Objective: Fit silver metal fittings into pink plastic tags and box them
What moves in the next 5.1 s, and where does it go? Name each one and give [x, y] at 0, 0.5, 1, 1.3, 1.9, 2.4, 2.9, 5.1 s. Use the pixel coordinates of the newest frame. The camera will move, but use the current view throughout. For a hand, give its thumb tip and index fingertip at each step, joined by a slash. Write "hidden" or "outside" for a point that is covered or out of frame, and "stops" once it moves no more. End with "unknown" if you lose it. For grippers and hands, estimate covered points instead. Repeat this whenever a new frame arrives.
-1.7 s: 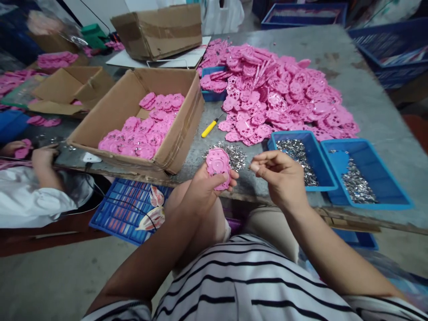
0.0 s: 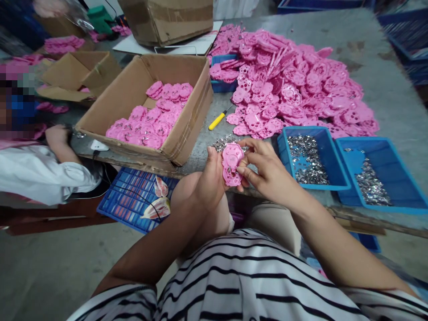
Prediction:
pink plastic tag: [232, 164] [232, 165] [233, 164] [233, 166] [233, 166] [231, 163] [227, 162] [219, 155]
small silver metal fitting: hidden hidden hidden hidden hidden [261, 161] [242, 169] [227, 161]
left hand: [212, 139]/[241, 145] [213, 141]/[241, 148] [216, 143]/[241, 159] [219, 144]/[241, 160] [221, 146]/[241, 164] [248, 174]/[235, 159] [244, 173]/[230, 158] [193, 150]/[227, 144]
right hand: [239, 166]/[241, 175] [242, 163]/[242, 158] [297, 162]/[295, 164] [297, 159]/[292, 160] [302, 157]/[297, 156] [258, 162]/[267, 165] [240, 172]/[251, 178] [226, 160]/[237, 162]

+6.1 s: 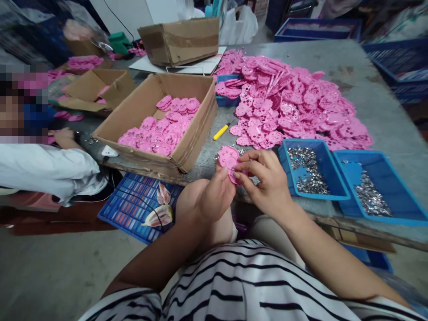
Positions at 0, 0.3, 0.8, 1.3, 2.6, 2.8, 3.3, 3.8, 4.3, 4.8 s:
pink plastic tag: [229, 163] [232, 166] [237, 171] [240, 171] [239, 170] [240, 171] [240, 171] [233, 170] [229, 167] [229, 167]
small silver metal fitting: [233, 170] [233, 171] [237, 172] [241, 173] [240, 176] [241, 176] [243, 175] hidden hidden hidden
left hand: [229, 163]/[236, 150] [230, 163]/[240, 148] [235, 162]/[249, 153] [238, 171]/[244, 150] [237, 168]/[246, 160] [238, 169]/[245, 164] [238, 169]/[246, 161] [231, 165]/[244, 161] [226, 162]/[239, 153] [229, 162]/[235, 160]
right hand: [238, 170]/[234, 171] [235, 170]/[235, 174] [235, 171]/[235, 175] [241, 169]/[238, 172] [246, 174]/[241, 178] [246, 174]/[243, 179] [247, 174]/[245, 178] [260, 165]/[260, 170] [239, 172]/[238, 178] [251, 163]/[250, 165]

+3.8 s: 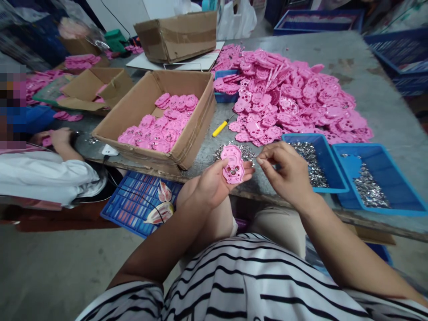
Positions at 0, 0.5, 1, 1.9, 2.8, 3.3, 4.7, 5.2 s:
pink plastic tag: [232, 165] [228, 162] [228, 162] [226, 161] [228, 163] [228, 165] [232, 171] [240, 177]
small silver metal fitting: hidden hidden [247, 160] [244, 169] [241, 164] [239, 164] hidden hidden
left hand: [230, 160]/[242, 156] [225, 157]/[237, 148] [228, 157]/[233, 155] [246, 167]/[233, 160] [241, 174]/[222, 140] [243, 179]/[227, 151] [239, 178]/[234, 152] [245, 181]/[245, 168]
right hand: [258, 159]/[258, 164] [238, 167]/[237, 173] [248, 157]/[248, 160] [244, 168]/[247, 171] [240, 163]/[246, 173] [237, 164]/[243, 172] unknown

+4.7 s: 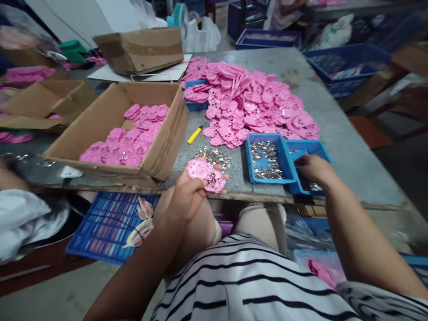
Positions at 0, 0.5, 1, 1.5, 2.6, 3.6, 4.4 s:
pink plastic tag: [206, 176] [215, 179] [210, 180] [206, 178] [203, 176] [211, 177] [212, 178]
small silver metal fitting: hidden hidden [269, 156] [217, 177] [215, 172] stops
left hand: [212, 181]/[207, 156] [219, 183]/[219, 170] [225, 180]/[219, 171] [224, 177]/[216, 168] [218, 174]/[209, 166] [211, 161]/[220, 166] [212, 162]/[221, 169]

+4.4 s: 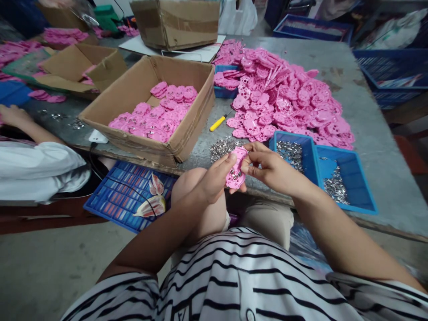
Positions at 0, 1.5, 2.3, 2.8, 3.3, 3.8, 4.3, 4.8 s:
pink plastic tag: [237, 168] [233, 167] [147, 76] [162, 86] hidden hidden hidden hidden
pink plastic tag: hidden hidden hidden hidden hidden hidden [247, 124] [259, 122]
left hand: [242, 151]/[246, 160] [245, 175]/[246, 160] [155, 84]/[152, 71] [167, 98]/[170, 95] [171, 101]/[170, 97] [222, 84]/[233, 78] [243, 125]/[254, 120] [268, 125]/[260, 109]
right hand: [242, 167]/[245, 174] [247, 159]/[244, 163] [245, 184]/[242, 185] unknown

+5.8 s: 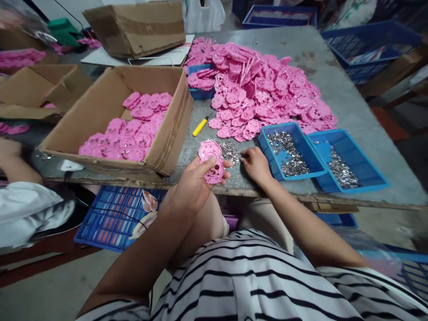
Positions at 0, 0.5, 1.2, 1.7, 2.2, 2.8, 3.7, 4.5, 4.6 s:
pink plastic tag: [211, 161] [208, 160] [209, 159] [215, 162] [215, 162] [212, 158] [213, 152] [216, 158] [215, 159]
small silver metal fitting: hidden [237, 160] [248, 152] [233, 159] [231, 160] [234, 159] [227, 156] stops
left hand: [220, 157]/[218, 155] [217, 159]/[215, 148] [216, 158]/[215, 151] [228, 164]/[222, 156] [232, 165]/[222, 156] [233, 164]/[217, 155] [225, 160]/[214, 131] [235, 174]/[215, 141] [234, 174]/[214, 141]
right hand: [240, 158]/[240, 155] [239, 162]/[237, 162] [247, 154]/[248, 154] [232, 157]/[233, 155] [234, 161]/[236, 160] [234, 159]/[234, 158] [226, 154]/[229, 163] stops

